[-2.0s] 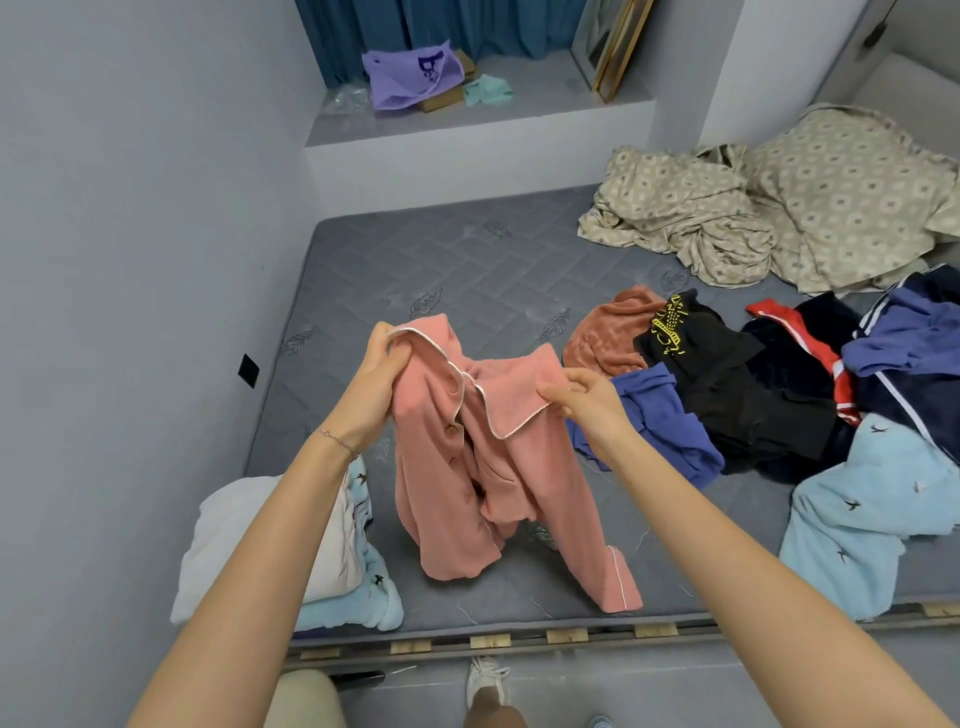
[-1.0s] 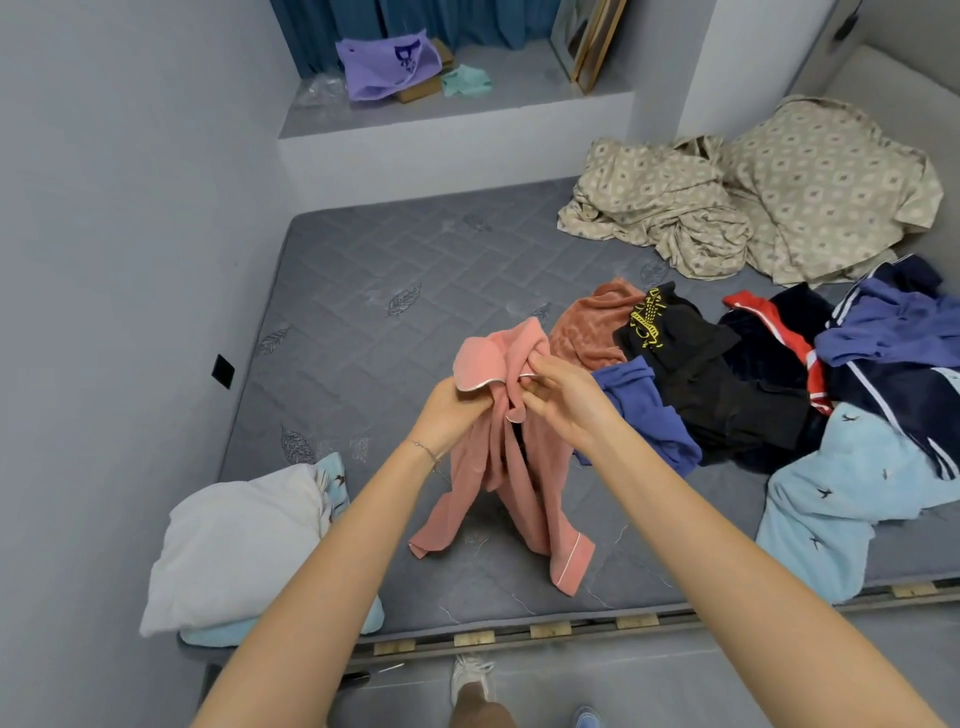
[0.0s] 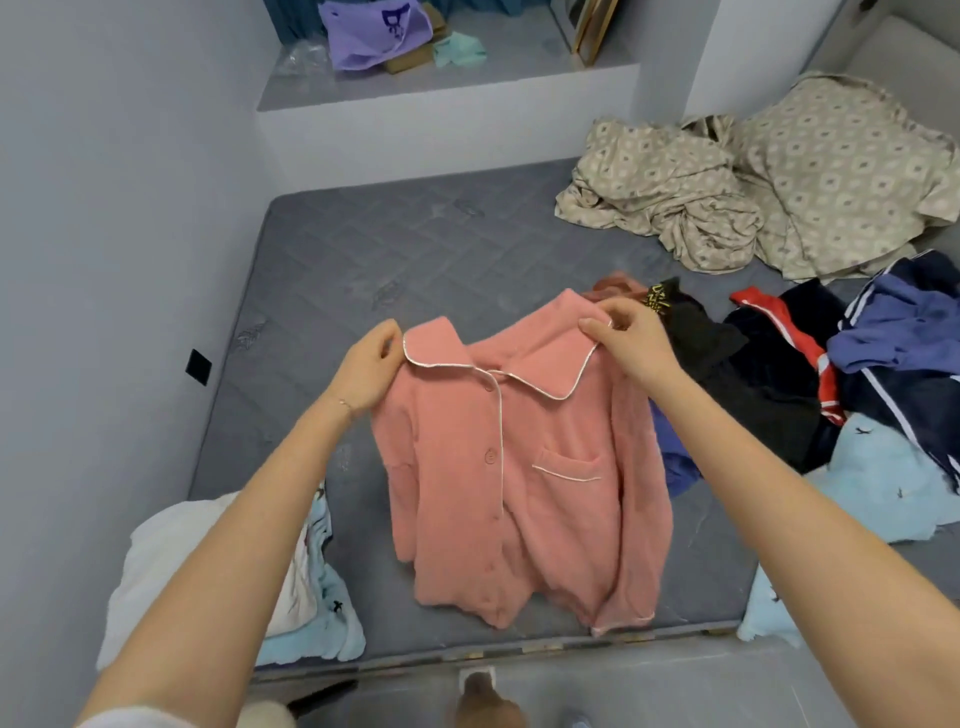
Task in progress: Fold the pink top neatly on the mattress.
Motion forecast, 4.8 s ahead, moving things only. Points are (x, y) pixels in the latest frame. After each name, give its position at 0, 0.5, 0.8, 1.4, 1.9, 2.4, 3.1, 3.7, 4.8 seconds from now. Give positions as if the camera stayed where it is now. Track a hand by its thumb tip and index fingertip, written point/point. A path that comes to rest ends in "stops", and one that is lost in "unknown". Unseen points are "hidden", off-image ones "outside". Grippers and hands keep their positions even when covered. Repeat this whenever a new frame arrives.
pink pajama top: (521, 468) (493, 467) (497, 474) (499, 465) (499, 453) (490, 449) (482, 448) (470, 450) (439, 426)
left hand: (405, 340)/(394, 352) (441, 378)/(438, 386) (430, 404)/(434, 403) (451, 387)/(458, 400) (429, 369)/(434, 370) (428, 403)/(428, 413) (406, 417)/(407, 420) (374, 452)/(377, 455) (313, 424)/(306, 434)
right hand: (580, 324)/(584, 320) (539, 373)/(538, 367) (543, 390)/(544, 380) (534, 385)/(542, 390) (559, 373)/(552, 368) (449, 377)/(448, 361) (440, 385)/(436, 381) (398, 399)/(397, 393) (369, 394)/(372, 390)

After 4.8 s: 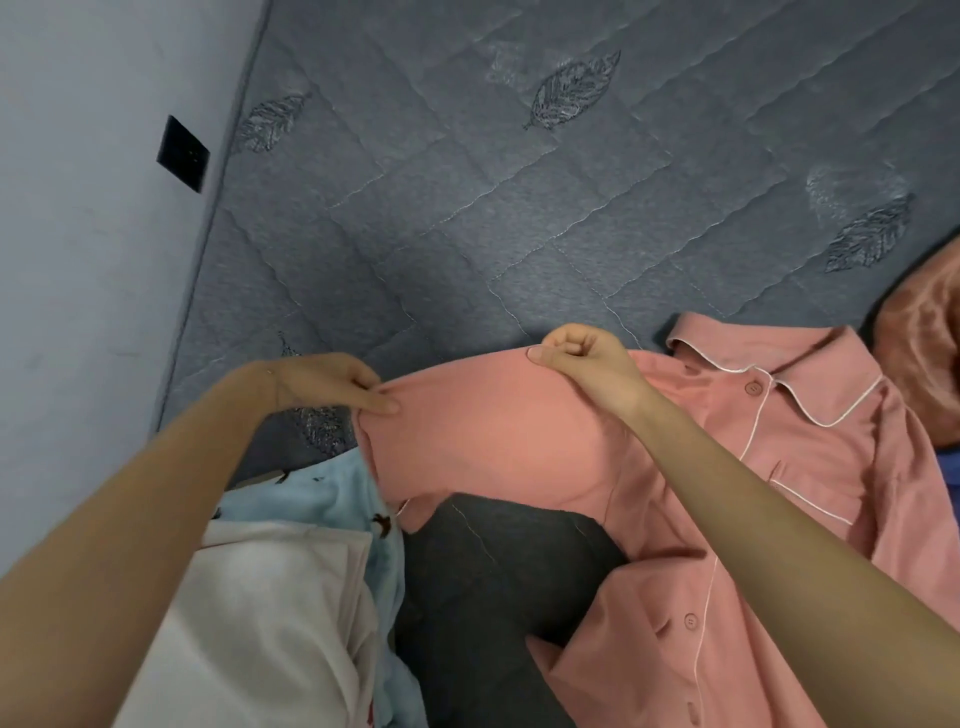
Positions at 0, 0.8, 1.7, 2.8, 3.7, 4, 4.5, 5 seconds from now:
pink pajama top: (727, 540) (682, 549) (754, 588) (885, 652) outside outside outside outside
left hand: (403, 409)/(384, 421) (298, 339)/(296, 352) (604, 403)/(602, 350) outside outside outside outside outside
right hand: (528, 357)/(541, 356) (528, 333)/(542, 336) (673, 445)/(693, 385) (926, 598)/(929, 574) outside outside outside outside

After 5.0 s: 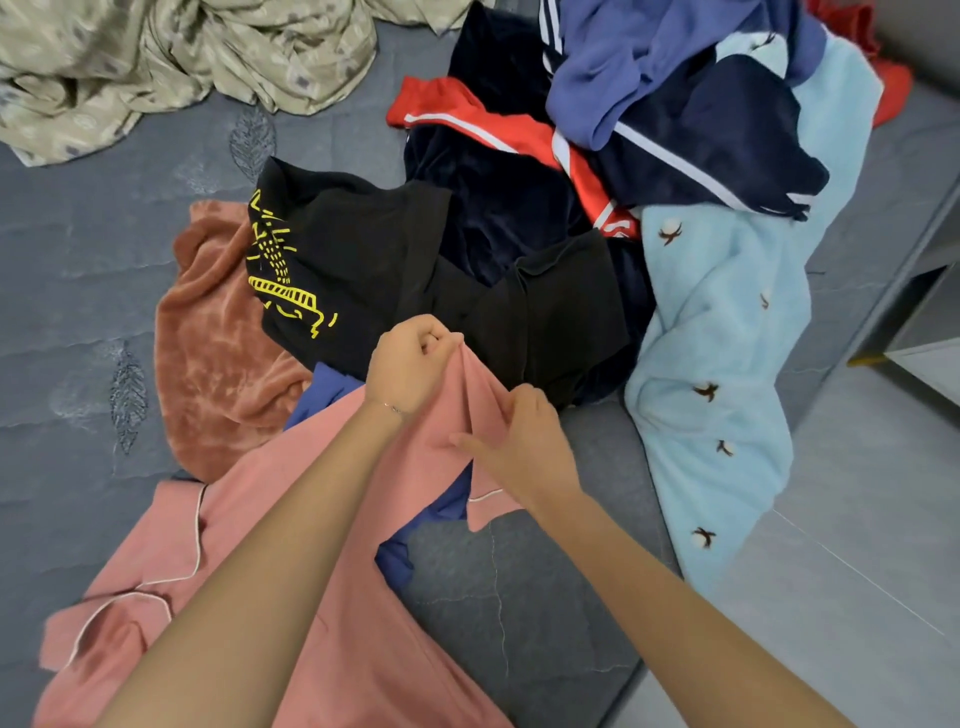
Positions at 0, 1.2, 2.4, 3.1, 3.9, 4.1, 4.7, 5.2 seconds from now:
pink pajama top: (322, 653) outside outside outside outside outside outside outside
left hand: (454, 335)/(447, 353) (206, 611)/(181, 583) outside outside outside outside outside outside
right hand: (453, 437)/(502, 416) (204, 566)/(203, 568) outside/(253, 685) outside outside outside outside outside

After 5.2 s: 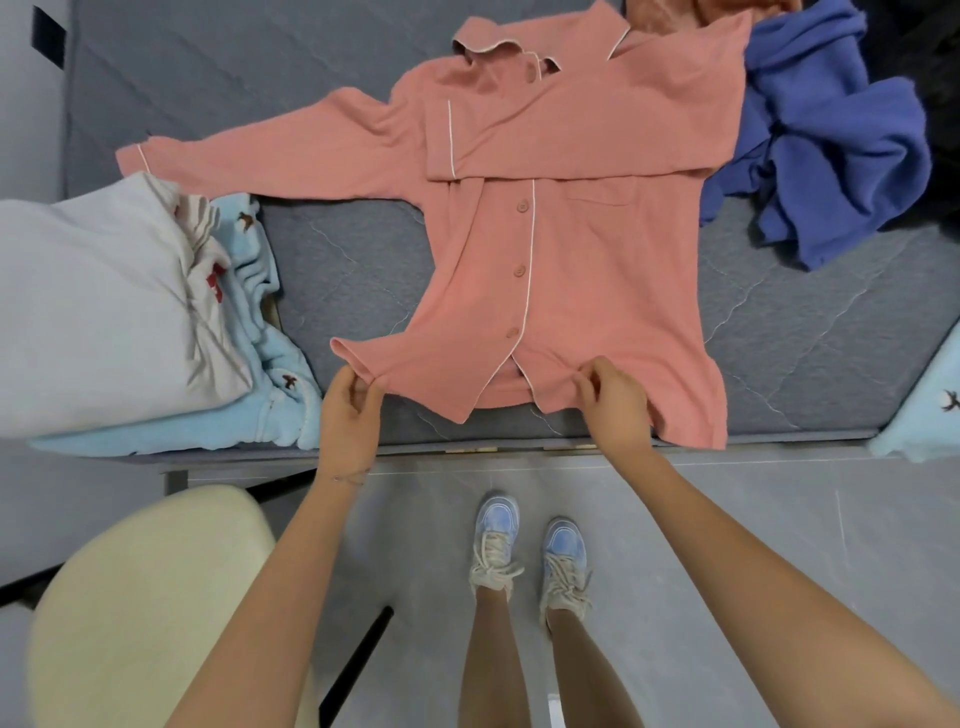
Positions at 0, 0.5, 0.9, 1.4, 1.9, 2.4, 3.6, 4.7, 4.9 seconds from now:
pink pajama top: (559, 233) (558, 235) (564, 237) (564, 238) (568, 232) (560, 224) (526, 176) (450, 93) (496, 111)
left hand: (383, 379)/(386, 368) (398, 444)/(384, 455) (430, 424)/(412, 372) (525, 386)/(506, 389) (531, 370)/(530, 377) (431, 241)/(421, 234) (231, 144)/(217, 131) (315, 58)/(331, 50) (401, 72)/(416, 59)
right hand: (582, 375)/(586, 383) (603, 385)/(624, 362) (639, 394)/(688, 369) (693, 400)/(699, 406) (722, 380)/(722, 391) (560, 270)/(582, 245) (400, 178)/(407, 149) (293, 27)/(283, 56) (386, 17)/(383, 45)

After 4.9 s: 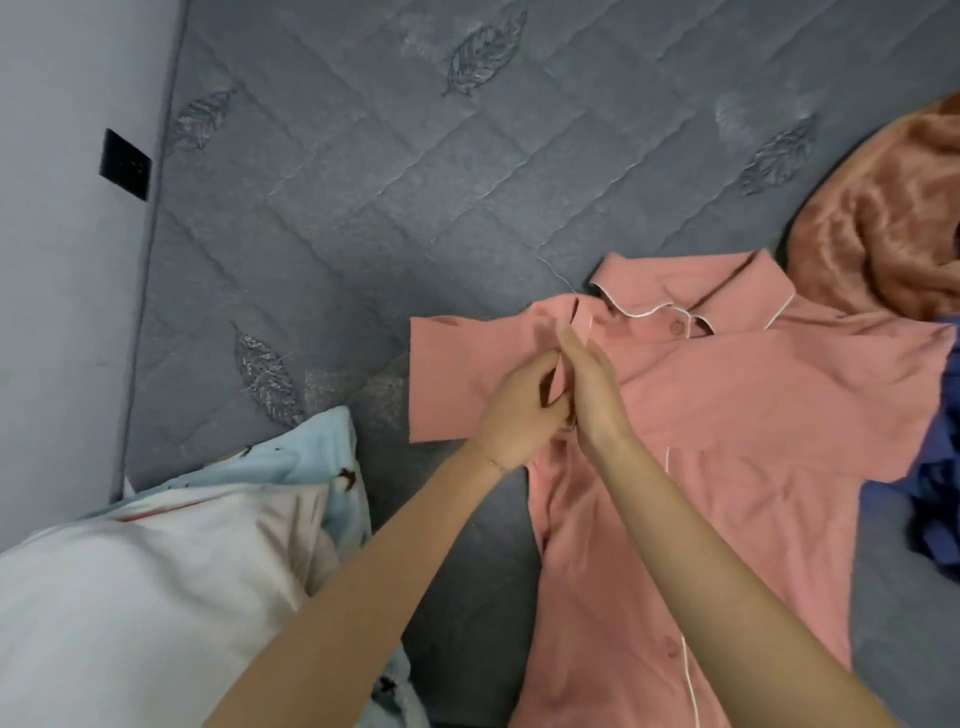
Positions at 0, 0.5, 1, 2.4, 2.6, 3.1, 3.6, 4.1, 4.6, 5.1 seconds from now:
pink pajama top: (698, 495) (735, 489) (740, 502) (736, 542) (751, 542) (740, 424) (743, 371) (728, 376) (736, 362) (729, 361)
left hand: (565, 387)/(581, 367) (720, 410)/(731, 366) (686, 455)/(703, 401) (619, 694)/(606, 659) (610, 615)/(610, 604) (591, 374)/(587, 360) (575, 263)/(580, 261) (640, 279)/(639, 272) (620, 229)/(603, 235) (748, 396)/(751, 347)
right hand: (554, 323)/(547, 354) (846, 357)/(852, 342) (883, 426)/(906, 362) (816, 721)/(802, 703) (845, 628)/(844, 624) (901, 417)/(896, 404) outside/(932, 273) (871, 312)/(907, 297) (942, 267)/(923, 305) (852, 359)/(902, 370)

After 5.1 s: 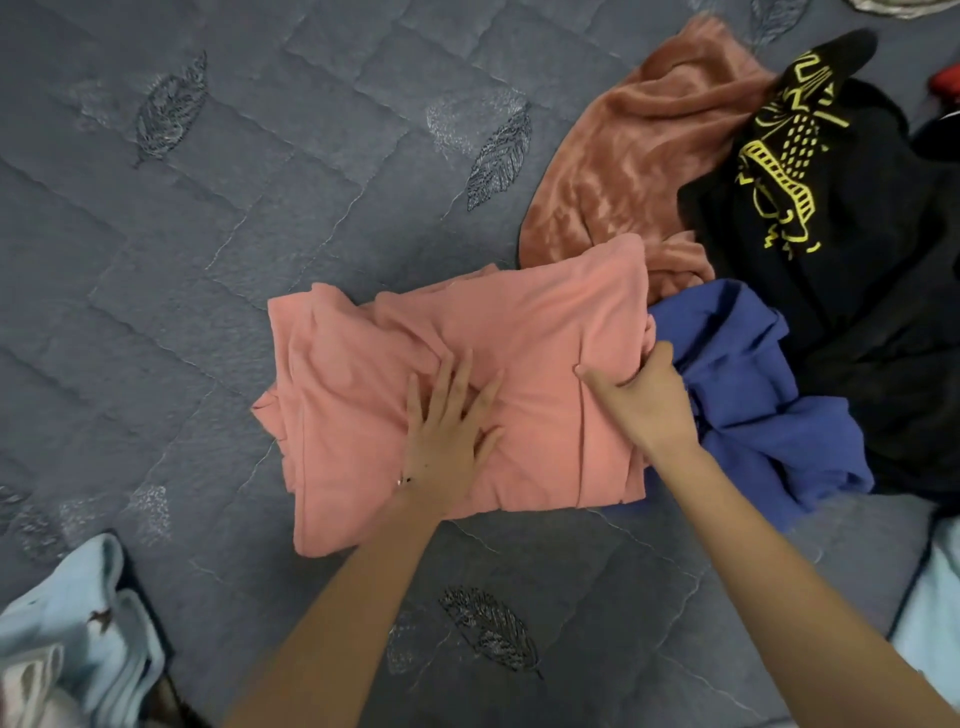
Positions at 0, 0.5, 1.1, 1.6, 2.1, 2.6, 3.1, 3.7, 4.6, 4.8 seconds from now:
pink pajama top: (473, 393) (467, 397) (466, 420) (464, 424) (472, 419) (471, 419) (455, 425) (349, 459) (346, 442) (351, 438)
left hand: (498, 424)/(494, 373) (338, 473)/(304, 472) (260, 517)/(269, 528) (418, 387)/(418, 345) (362, 340)/(367, 339) (444, 374)/(445, 350) (549, 505)/(559, 445) (349, 508)/(307, 458) (326, 525)/(281, 488) (310, 533)/(298, 528)
right hand: (581, 366)/(636, 363) (636, 384)/(633, 396) (663, 397)/(659, 429) (608, 381)/(637, 374) (651, 308)/(654, 353) (658, 319)/(650, 344) (579, 361)/(577, 348) (292, 447)/(302, 436) (366, 427)/(366, 373) (381, 404)/(395, 333)

